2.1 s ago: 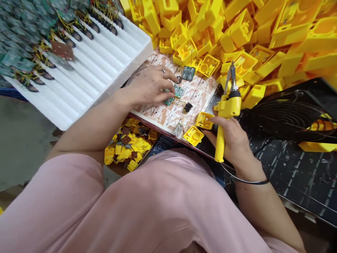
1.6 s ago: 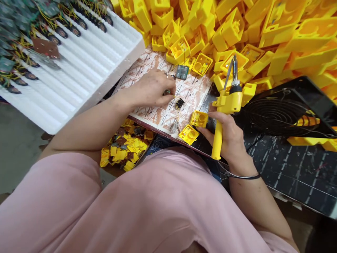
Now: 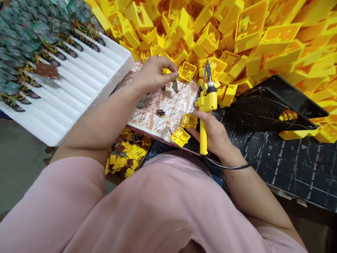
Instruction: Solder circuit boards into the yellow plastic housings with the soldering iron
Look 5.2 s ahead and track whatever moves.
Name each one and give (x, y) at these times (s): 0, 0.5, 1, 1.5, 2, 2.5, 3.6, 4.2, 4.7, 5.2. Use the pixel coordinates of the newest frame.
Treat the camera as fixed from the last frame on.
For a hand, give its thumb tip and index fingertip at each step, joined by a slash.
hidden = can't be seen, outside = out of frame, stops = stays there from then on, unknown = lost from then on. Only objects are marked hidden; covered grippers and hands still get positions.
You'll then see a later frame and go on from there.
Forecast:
yellow soldering iron: (205, 107) (231, 137) (227, 149) (223, 160) (222, 160) (238, 157) (237, 153) (223, 153) (239, 151) (235, 138)
small wired circuit board: (174, 86) hidden hidden hidden hidden hidden hidden hidden hidden (171, 117)
left hand: (182, 73)/(178, 75) (179, 119)/(178, 121) (181, 121)/(178, 123) (181, 121)/(178, 123) (182, 121)/(178, 122) (182, 121)/(179, 121) (182, 116)/(181, 118) (185, 117)/(183, 120) (186, 116)/(181, 119) (155, 111)/(163, 105)
right hand: (188, 129)/(191, 114) (209, 142)/(212, 135) unknown

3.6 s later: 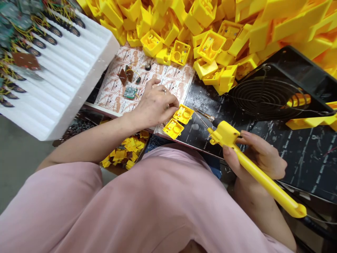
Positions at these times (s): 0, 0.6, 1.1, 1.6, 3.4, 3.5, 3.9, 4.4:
yellow soldering iron: (233, 145) (216, 146) (234, 142) (232, 129) hidden (237, 132) (241, 127) (216, 89)
yellow plastic housing: hidden hidden hidden hidden hidden hidden (178, 53) (137, 60)
left hand: (175, 106)/(175, 108) (178, 106)/(177, 110) (180, 106)/(175, 109) (144, 101)/(154, 94) (143, 141)/(142, 146) (157, 99)/(162, 99) (179, 83)/(186, 68) (161, 108)/(167, 101)
right hand: (218, 144)/(240, 133) (205, 141)/(215, 149) (216, 140)/(242, 125) (207, 140)/(211, 126) unknown

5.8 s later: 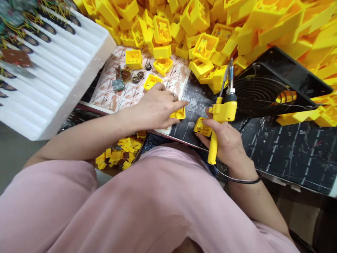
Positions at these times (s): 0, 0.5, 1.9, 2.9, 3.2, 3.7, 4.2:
yellow soldering iron: (219, 118) (212, 117) (209, 111) (193, 104) (196, 106) (203, 123) (209, 139)
yellow plastic housing: hidden (153, 113) (168, 115) stops
small wired circuit board: (126, 74) (126, 74) (118, 71) (153, 114) hidden hidden hidden
right hand: (199, 133)/(201, 122) (188, 134)/(194, 119) (184, 128)/(189, 113) (174, 122)/(173, 110) (176, 125)/(177, 116) unknown

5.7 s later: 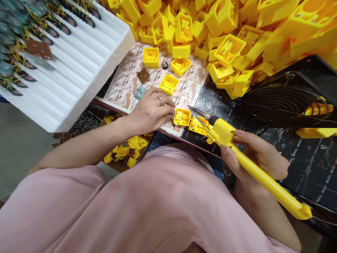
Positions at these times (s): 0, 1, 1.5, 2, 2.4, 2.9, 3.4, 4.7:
yellow soldering iron: (232, 144) (195, 110) (204, 130) (215, 155) (226, 155) (235, 152) (244, 147) (242, 169)
small wired circuit board: (140, 92) (140, 92) (140, 92) (140, 92) (140, 92) (145, 94) (149, 95) hidden
left hand: (173, 112)/(173, 115) (168, 115)/(170, 118) (176, 112)/(173, 115) (177, 113)/(172, 115) (176, 114)/(172, 115) (157, 83)/(159, 83) (155, 96)/(154, 97) (194, 123)/(186, 128)
right hand: (220, 143)/(242, 128) (180, 121)/(180, 112) unknown

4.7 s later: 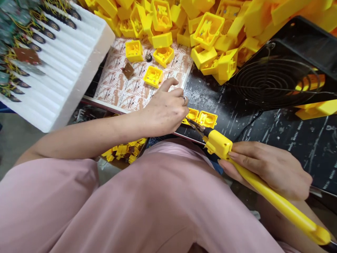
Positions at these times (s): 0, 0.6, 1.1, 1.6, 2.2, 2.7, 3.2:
yellow soldering iron: (229, 156) (246, 156) (244, 148) (243, 140) (243, 152) (224, 149) (257, 144)
left hand: (182, 113)/(175, 120) (182, 113)/(173, 116) (183, 114)/(183, 111) (177, 106)/(177, 110) (181, 107)/(180, 111) stops
right hand: (223, 160)/(226, 159) (242, 168)/(240, 164) unknown

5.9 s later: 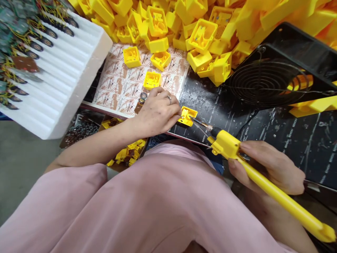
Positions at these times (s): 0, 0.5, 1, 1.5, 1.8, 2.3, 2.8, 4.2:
yellow soldering iron: (236, 157) (223, 155) (232, 155) (235, 149) (236, 147) (225, 146) (239, 147) (226, 145)
left hand: (180, 112)/(175, 115) (179, 113)/(174, 116) (180, 112)/(174, 116) (180, 108)/(180, 110) (182, 106)/(181, 110) (180, 106)/(178, 110) (180, 107)/(178, 110) (179, 106)/(175, 108)
right hand: (227, 156)/(234, 146) (214, 153)/(221, 158) (229, 159)/(230, 163) (224, 145)/(229, 135) (225, 144)/(241, 131) (215, 143)/(223, 148) (224, 143)/(230, 148) (213, 141)/(220, 132)

